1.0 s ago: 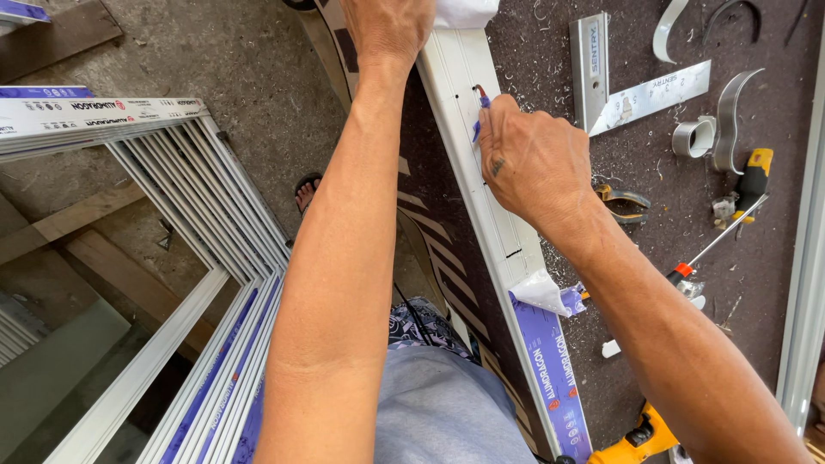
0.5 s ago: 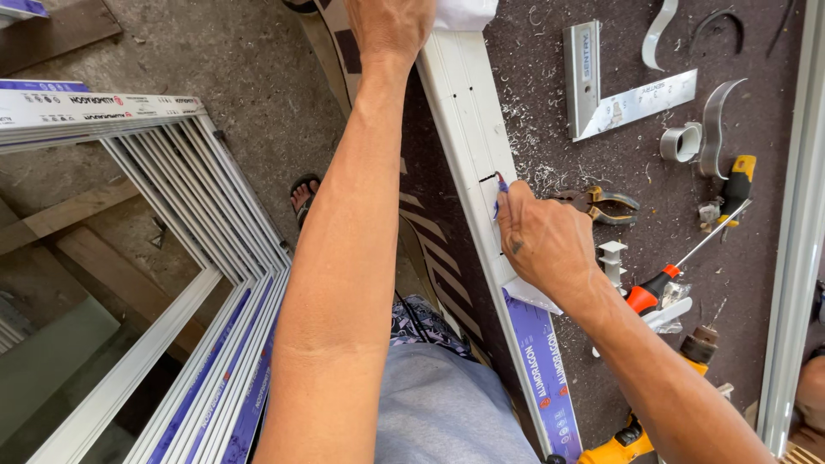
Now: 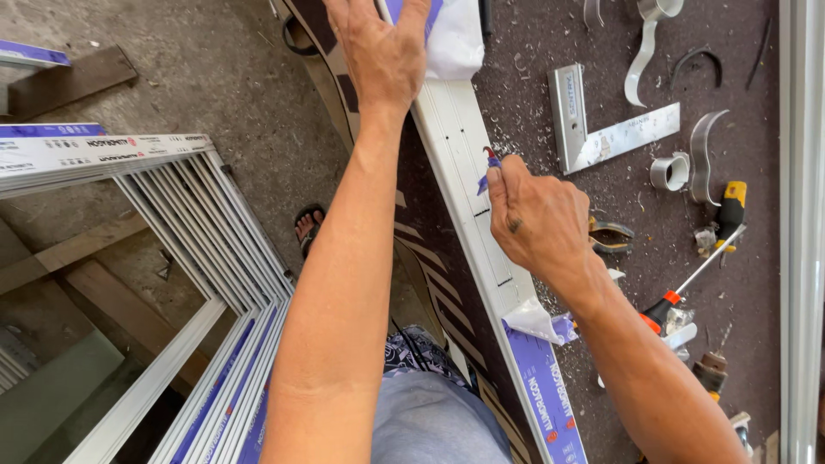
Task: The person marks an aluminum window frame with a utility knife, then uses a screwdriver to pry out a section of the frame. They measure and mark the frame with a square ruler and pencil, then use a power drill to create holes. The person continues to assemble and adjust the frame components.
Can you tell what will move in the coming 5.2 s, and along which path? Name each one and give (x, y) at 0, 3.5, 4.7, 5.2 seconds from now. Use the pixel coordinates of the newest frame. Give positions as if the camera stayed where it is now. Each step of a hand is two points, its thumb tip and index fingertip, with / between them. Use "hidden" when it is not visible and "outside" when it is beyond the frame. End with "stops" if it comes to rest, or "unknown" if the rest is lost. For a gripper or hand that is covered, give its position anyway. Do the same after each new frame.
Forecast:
red utility knife with purple tape: (494, 168) (470, 135) (466, 114) (477, 107)
right hand: (494, 169)/(513, 186) (467, 139)/(492, 157) (463, 117)/(486, 148) (473, 112)/(498, 134)

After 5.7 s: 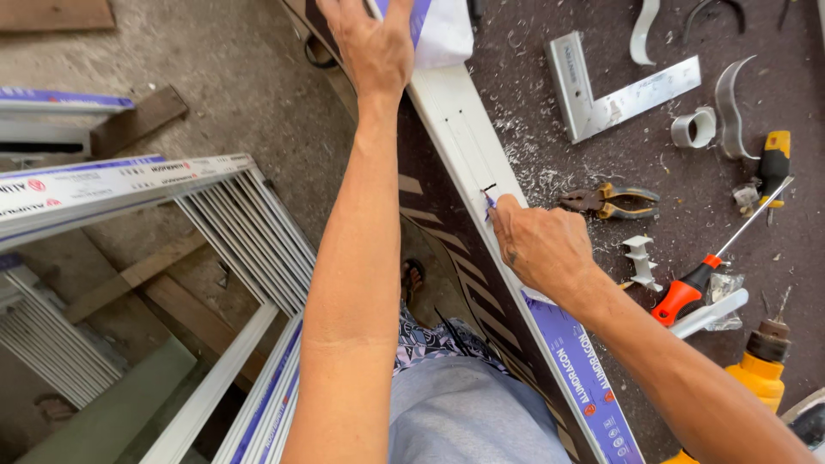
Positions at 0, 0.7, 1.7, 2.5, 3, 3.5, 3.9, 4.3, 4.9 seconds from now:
red utility knife with purple tape: (492, 209) (612, 275) (668, 294) stops
long orange and black screwdriver: (718, 255) (718, 255) (699, 269) (743, 446) (666, 417) (693, 404) (696, 441) outside (638, 417)
black and yellow pliers: (610, 202) (610, 202) (610, 202) (610, 202) (610, 202) (610, 202) (591, 235) (571, 211) (591, 382)
left hand: outside (411, 72)/(373, 35) (385, 228)/(376, 219) (533, 395)/(526, 376) (709, 402)/(737, 379) (662, 220)/(679, 196) (622, 272)/(648, 233) (607, 272)/(615, 227) (614, 407)/(609, 390)
right hand: (492, 216)/(514, 219) (640, 290)/(637, 291) (728, 329)/(762, 326) (788, 437)/(812, 450) (695, 415)/(705, 418) (710, 392)/(723, 401) (725, 435)/(738, 447) outside (677, 460)/(684, 448)

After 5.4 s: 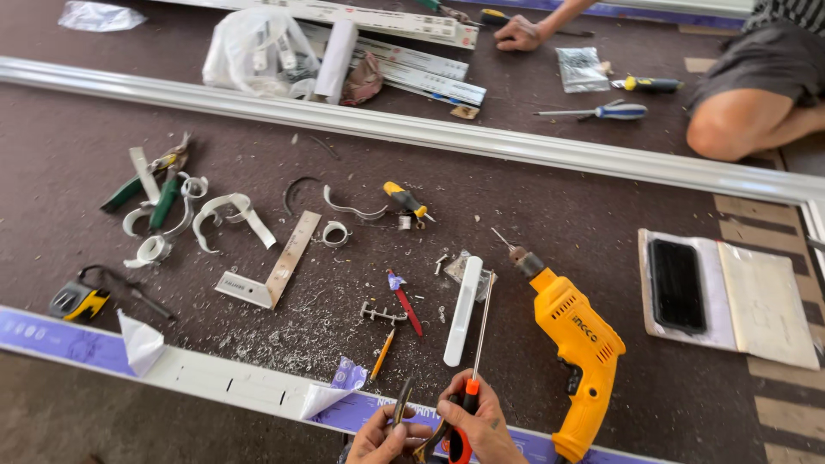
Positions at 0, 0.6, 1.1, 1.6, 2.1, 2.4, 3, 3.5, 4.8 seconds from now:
long orange and black screwdriver: (474, 376) (460, 364) (449, 380) (477, 360) (439, 376) (384, 404) (317, 379) (296, 367) (293, 378)
black and yellow pliers: (412, 425) (416, 426) (403, 430) (337, 429) (289, 403) (298, 394) (307, 380) stops
left hand: (400, 424)/(409, 412) (421, 440)/(415, 416) (389, 429)/(389, 426) (307, 437)/(305, 435) (247, 411)/(252, 410) (257, 396)/(261, 402) (272, 382)/(270, 405) (273, 382)/(274, 406) (272, 377)/(273, 400)
right hand: (444, 404)/(455, 392) (432, 391)/(434, 379) (432, 421)/(434, 405) (464, 395)/(461, 373) (439, 432)/(440, 366) (401, 433)/(385, 387) (339, 406)/(320, 364) (313, 380)/(311, 349) (308, 396)/(297, 360)

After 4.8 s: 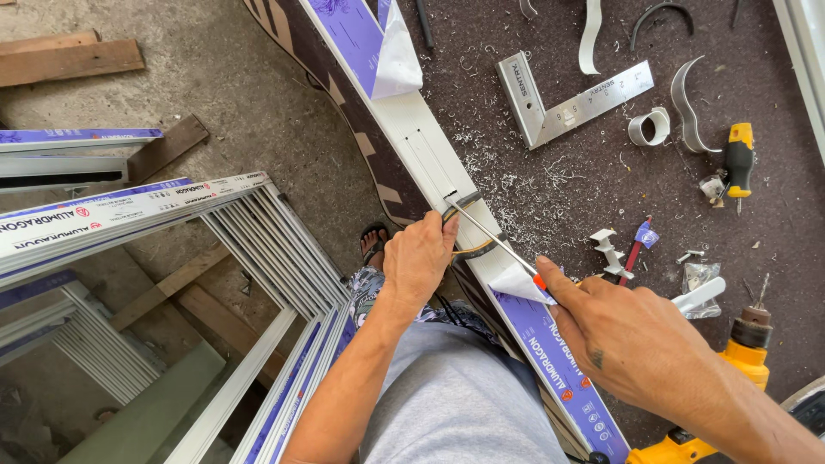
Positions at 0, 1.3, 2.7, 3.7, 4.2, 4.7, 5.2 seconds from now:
long orange and black screwdriver: (532, 273) (515, 282) (511, 278) (503, 278) (516, 256) stops
black and yellow pliers: (465, 229) (459, 226) (459, 218) (455, 224) (451, 219) (451, 212) (454, 210)
left hand: (457, 219)/(434, 235) (450, 216)/(427, 230) (448, 210)/(424, 224) (447, 213)/(423, 229) (441, 209)/(422, 221) (439, 206)/(420, 219) (441, 202)/(423, 214)
right hand: (552, 316)/(544, 256) (526, 327)/(518, 268) (516, 314)/(513, 262) (511, 312)/(510, 267) (538, 294)/(528, 245) (532, 291)/(519, 241) (528, 289)/(517, 241)

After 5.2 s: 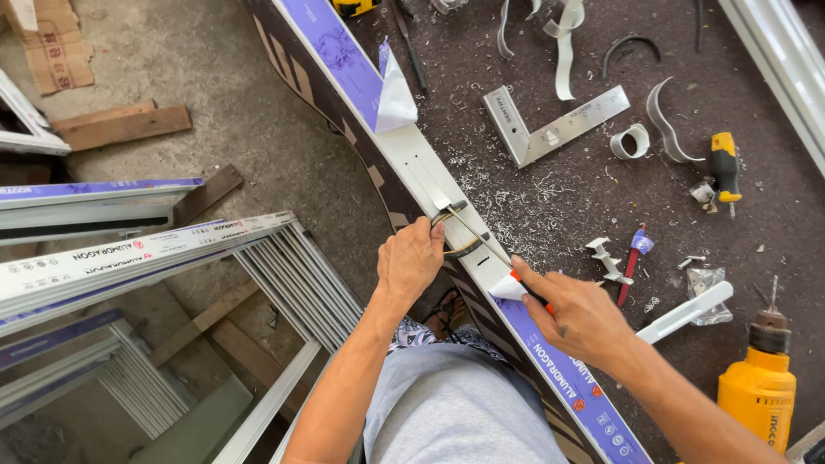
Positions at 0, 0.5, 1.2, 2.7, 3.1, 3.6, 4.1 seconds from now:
left hand: (442, 224)/(427, 237) (445, 228)/(429, 240) (443, 226)/(427, 236) (438, 218)/(422, 228) (438, 215)/(423, 226) stops
right hand: (528, 301)/(514, 256) (515, 305)/(509, 262) (535, 302)/(521, 258) (516, 299)/(511, 259) (510, 296)/(505, 251) stops

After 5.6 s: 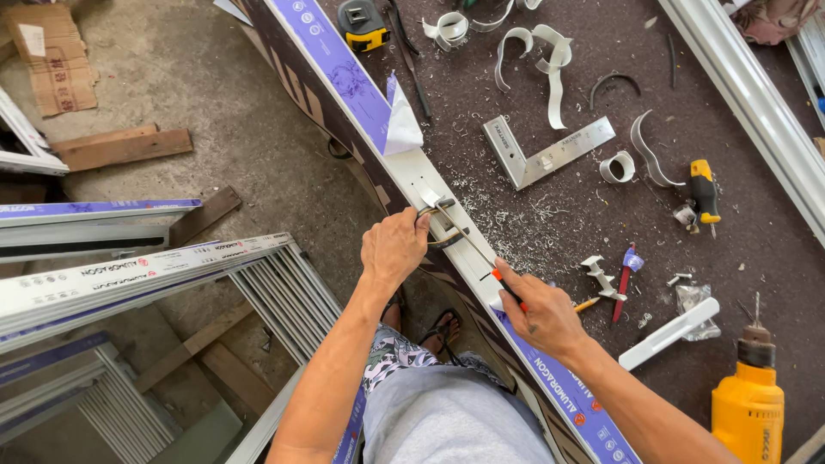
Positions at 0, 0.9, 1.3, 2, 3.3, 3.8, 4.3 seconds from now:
long orange and black screwdriver: (494, 269) (500, 258) (501, 256) (493, 271) (501, 263) (557, 310) (554, 316)
black and yellow pliers: (440, 224) (441, 224) (440, 225) (442, 223) (435, 229) (418, 173) (395, 157)
small white aluminum strip: (428, 195) (431, 199) (431, 199) (432, 195) (421, 171) (418, 161) (406, 149)
left hand: (428, 215)/(414, 228) (429, 213)/(416, 221) (429, 214)/(416, 223) (431, 210)/(417, 221) (421, 217)/(412, 229) (423, 173)/(412, 182) (402, 162)/(400, 171)
right hand: (501, 290)/(493, 249) (510, 283)/(501, 243) (517, 285)/(507, 248) (497, 291)/(495, 251) (511, 296)/(523, 248) (526, 329)/(540, 320) (526, 334)/(540, 324)

